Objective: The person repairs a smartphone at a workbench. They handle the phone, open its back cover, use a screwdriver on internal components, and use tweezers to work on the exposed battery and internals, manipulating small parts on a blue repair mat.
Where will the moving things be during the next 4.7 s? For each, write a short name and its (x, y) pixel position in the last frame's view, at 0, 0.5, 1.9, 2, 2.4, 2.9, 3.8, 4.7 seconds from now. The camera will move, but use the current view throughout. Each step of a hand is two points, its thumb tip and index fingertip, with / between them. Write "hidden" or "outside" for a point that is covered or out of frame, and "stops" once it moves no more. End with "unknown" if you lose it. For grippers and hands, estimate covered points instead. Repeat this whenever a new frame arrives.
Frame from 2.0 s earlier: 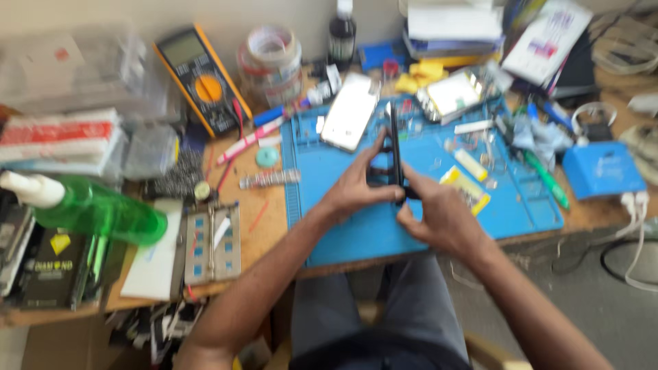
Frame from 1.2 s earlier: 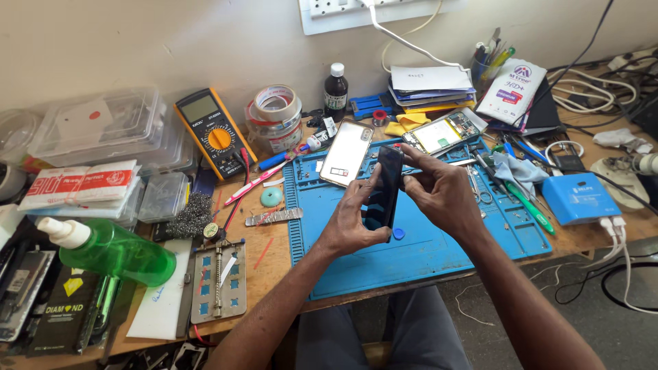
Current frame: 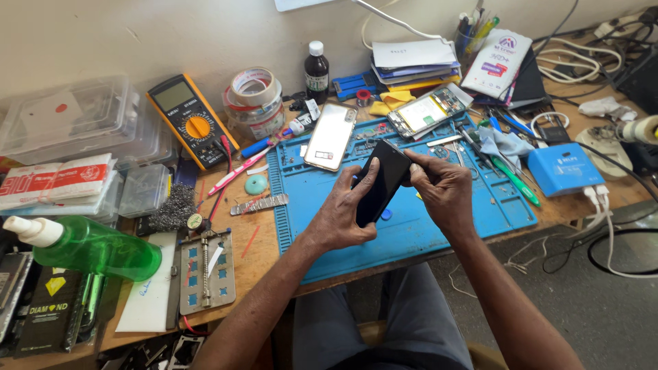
black smartphone body with battery: (380, 184) (398, 201) (375, 210) (375, 211) (375, 211) (370, 212) (348, 194) (348, 197)
left hand: (370, 227)/(378, 158) (370, 242)/(402, 180) (339, 249)/(388, 189) (338, 249)/(387, 190) (336, 249)/(388, 192) (334, 254)/(386, 190) (307, 226)/(347, 166) (314, 239)/(336, 175)
right hand: (412, 167)/(407, 150) (433, 200)/(428, 187) (415, 208)/(403, 190) (414, 209)/(402, 190) (411, 213)/(401, 191) (407, 199)/(390, 182) (392, 214)/(385, 169) (387, 197)/(381, 176)

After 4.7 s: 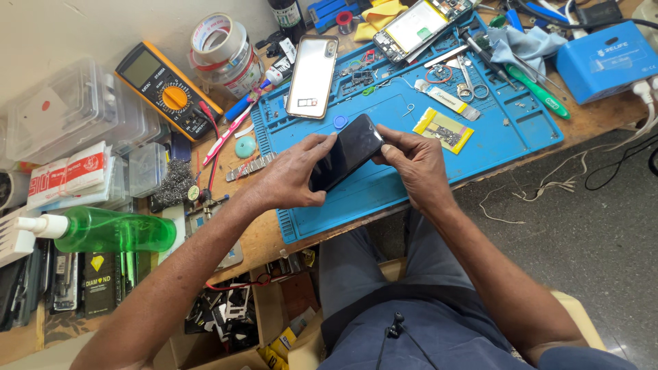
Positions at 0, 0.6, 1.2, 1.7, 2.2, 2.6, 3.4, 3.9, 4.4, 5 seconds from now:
black smartphone body with battery: (345, 153) (336, 155) (338, 158) (347, 164) (344, 165) (344, 168) (337, 168) (319, 139) (311, 150) (308, 162)
black phone back cover: hidden hidden hidden hidden hidden hidden hidden (331, 132) (326, 141) (351, 131)
left hand: (318, 197)/(331, 133) (321, 200)/(317, 134) (312, 202)/(320, 134) (317, 202)/(334, 139) (305, 189)/(339, 138) (308, 166)/(337, 141) (306, 163)/(336, 144) (335, 188)/(314, 118) (325, 189)/(303, 131) (305, 186)/(309, 142)
right hand: (382, 148)/(377, 127) (371, 136)/(365, 125) (379, 152)/(372, 136) (384, 158)/(375, 134) (383, 148)/(374, 136) (383, 158)/(376, 152) (368, 154)/(358, 148) (336, 197)/(339, 135) (334, 199)/(329, 142) (371, 157)/(347, 143)

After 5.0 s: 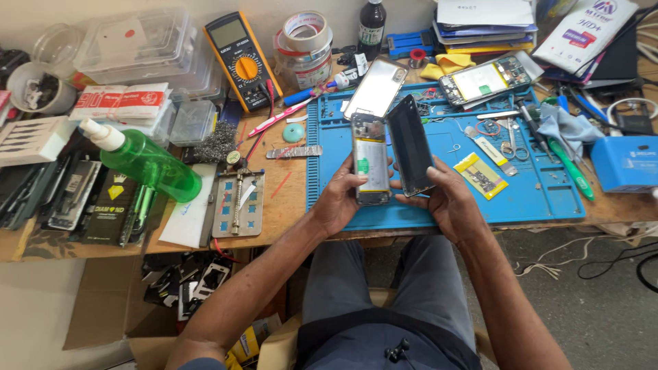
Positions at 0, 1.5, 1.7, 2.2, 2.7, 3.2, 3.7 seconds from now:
black smartphone body with battery: (370, 158) (307, 162) (298, 163) (272, 183) (282, 191) (352, 185) (522, 131)
black phone back cover: (410, 146) (386, 147) (365, 146) (319, 141) stops
blue plastic opening pick: hidden hidden (404, 171) (404, 171) (356, 151) (340, 144) (340, 144)
left hand: (365, 177)/(374, 142) (285, 167)/(314, 150) (289, 169)/(299, 151) (263, 196)/(268, 176) (277, 208)/(268, 189) (348, 202)/(339, 180) (312, 188)/(292, 162)
right hand: (430, 169)/(407, 154) (411, 144)/(407, 142) (387, 137)/(384, 135) (386, 141)/(387, 139) (356, 152)/(355, 150) (369, 216)/(374, 167) (502, 168)/(519, 136)

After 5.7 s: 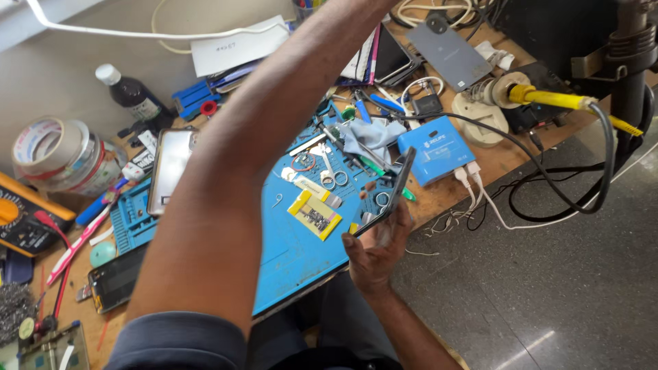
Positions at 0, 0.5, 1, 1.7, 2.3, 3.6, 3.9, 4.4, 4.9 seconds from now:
black smartphone body with battery: (389, 195) (388, 198) (239, 260) (207, 277) stops
black rectangular pad: hidden (250, 246) (210, 305) (211, 277) stops
black and silver precision screwdriver: (296, 180) (296, 180) (296, 180) (326, 170) (354, 160) (258, 265) (280, 244) (335, 209) (374, 189)
right hand: (343, 235)/(394, 193) (337, 247)/(374, 208) (246, 302)/(203, 267) (256, 226)/(246, 202) (328, 170)/(321, 154) (230, 282)/(231, 261) (247, 266)/(282, 227) (303, 226)/(362, 194) (355, 201)/(414, 173)

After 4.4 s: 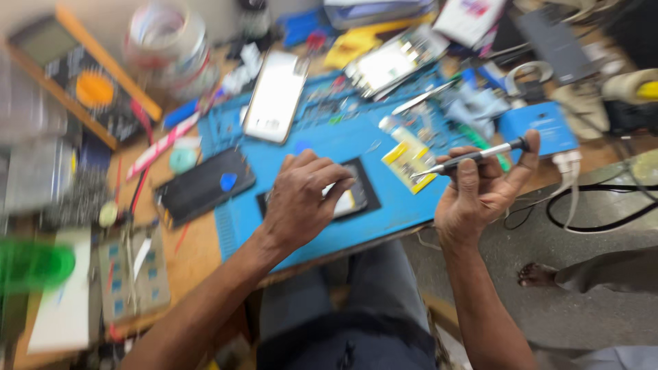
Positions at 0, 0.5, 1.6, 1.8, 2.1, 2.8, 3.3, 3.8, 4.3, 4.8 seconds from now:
black and silver precision screwdriver: (473, 157) (512, 150) (395, 188) (389, 188) (385, 190) (367, 201) (376, 204) (371, 213) (362, 205) (362, 198)
left hand: (355, 180)/(351, 180) (433, 79)/(431, 86) (346, 243)/(344, 207) (346, 247)/(343, 209) (348, 251)/(343, 209) (362, 227)/(367, 190) (364, 209)/(376, 183) (287, 248)/(262, 192) (285, 244)/(265, 198) (278, 242)/(276, 204)
right hand: (465, 160)/(528, 142) (505, 151)/(563, 138) (384, 196)/(422, 164) (380, 196)/(412, 165) (374, 197)/(407, 169) (364, 210)/(372, 177) (366, 215)/(374, 182) (372, 208)/(373, 178) (370, 205)/(374, 176) (369, 206)/(370, 165)

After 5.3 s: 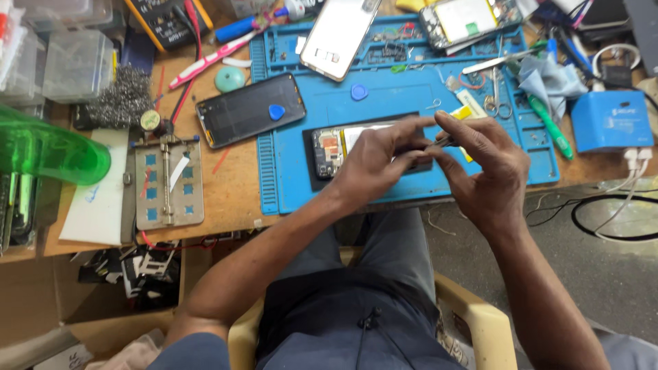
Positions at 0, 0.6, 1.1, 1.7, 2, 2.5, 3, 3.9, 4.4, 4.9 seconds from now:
black and silver precision screwdriver: (442, 140) (432, 147) (433, 149) (441, 143) (437, 143) (469, 131) (483, 136) (487, 132) (492, 130) (481, 128)
left hand: (428, 157)/(441, 113) (359, 192)/(361, 153) (336, 138)/(339, 108) (427, 164)/(449, 113) (408, 144)/(424, 116) (404, 168)/(407, 158) (281, 118)/(288, 103) (380, 196)/(365, 129) (391, 203)/(370, 136) (367, 176)/(362, 123)
right hand: (431, 155)/(443, 112) (432, 153)/(443, 118) (432, 154)/(443, 115) (429, 157)/(448, 111) (428, 157)/(461, 105) (449, 152)/(518, 106) (471, 147)/(548, 125) (474, 143)/(549, 125) (478, 139)/(551, 121) (474, 131)/(543, 113)

